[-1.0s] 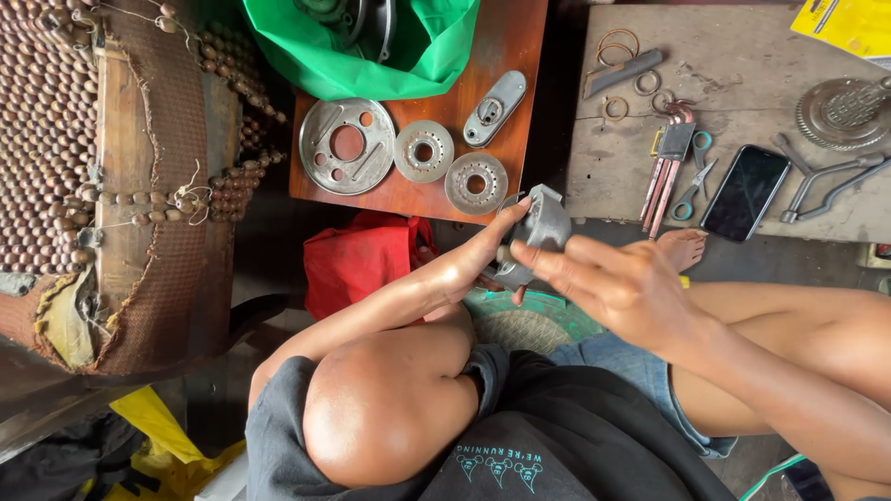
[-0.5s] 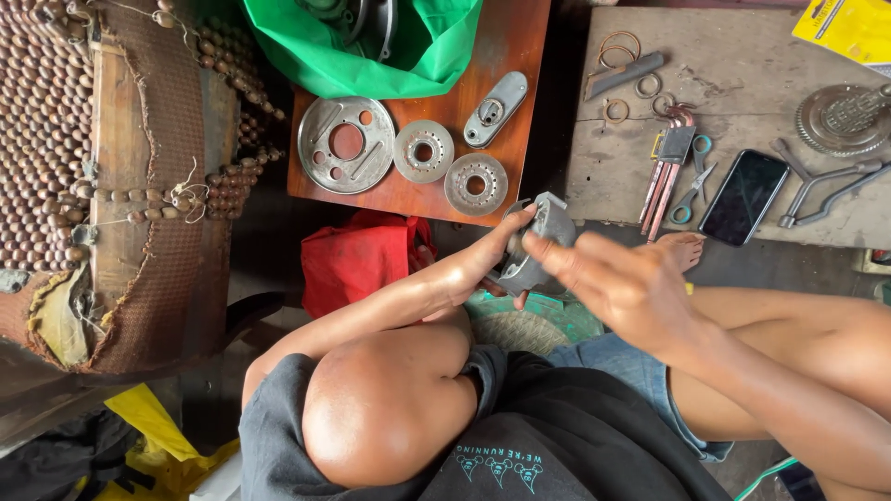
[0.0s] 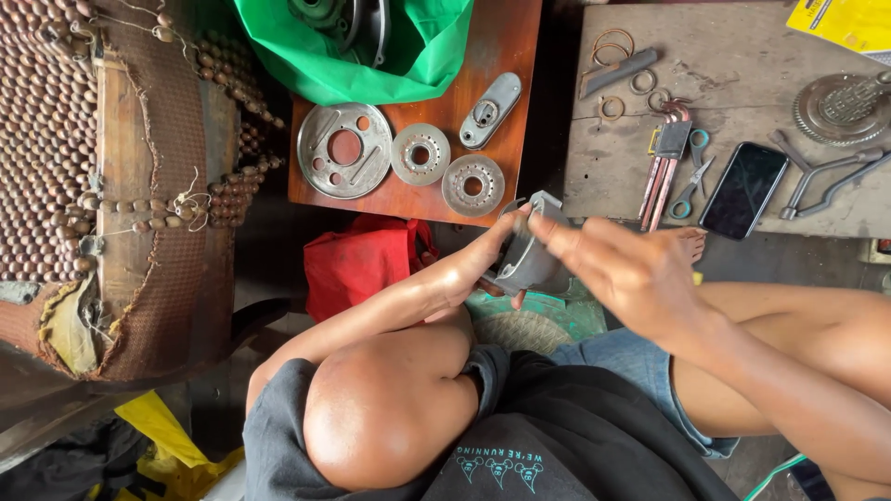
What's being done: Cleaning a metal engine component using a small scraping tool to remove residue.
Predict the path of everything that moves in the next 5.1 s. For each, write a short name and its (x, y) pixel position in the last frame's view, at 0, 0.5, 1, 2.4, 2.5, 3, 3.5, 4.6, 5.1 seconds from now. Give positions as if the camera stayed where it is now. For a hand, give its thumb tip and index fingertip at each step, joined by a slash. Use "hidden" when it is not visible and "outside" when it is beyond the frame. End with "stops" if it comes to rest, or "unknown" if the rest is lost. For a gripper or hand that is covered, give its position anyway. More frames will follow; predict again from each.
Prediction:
small yellow-handled wire brush: (523, 224) (520, 225) (520, 227) (522, 224) (522, 225) (522, 227) (522, 228) (484, 286) (515, 237)
left hand: (537, 196)/(539, 271) (534, 199)/(536, 272) (528, 198)/(534, 287) (528, 201)/(532, 274) (528, 202)/(533, 273) (528, 199)/(534, 274) (528, 201)/(533, 275) (538, 189)/(544, 244) (531, 203)/(534, 267)
right hand: (567, 247)/(531, 222) (561, 247)/(525, 221) (565, 248)/(527, 221) (560, 247)/(529, 226) (559, 248)/(527, 223) (562, 249)/(529, 226) (564, 249)/(529, 227) (532, 298)/(494, 284) (558, 257)/(520, 231)

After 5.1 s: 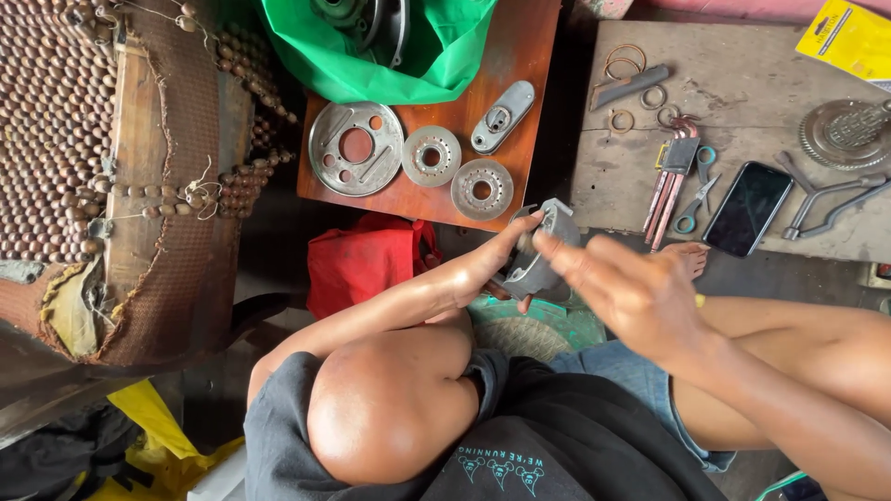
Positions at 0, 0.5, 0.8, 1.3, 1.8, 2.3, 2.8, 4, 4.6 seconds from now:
small yellow-handled wire brush: (526, 244) (538, 225) (522, 249) (536, 226) (529, 233) (505, 270) (507, 271) (501, 280) (522, 252)
right hand: (568, 266)/(532, 238) (578, 247)/(546, 226) (564, 267)/(531, 245) (573, 251)/(546, 230) (568, 257)/(535, 235) (553, 285)/(514, 267) (551, 289)/(516, 265) (547, 296)/(512, 274) (565, 271)/(529, 244)

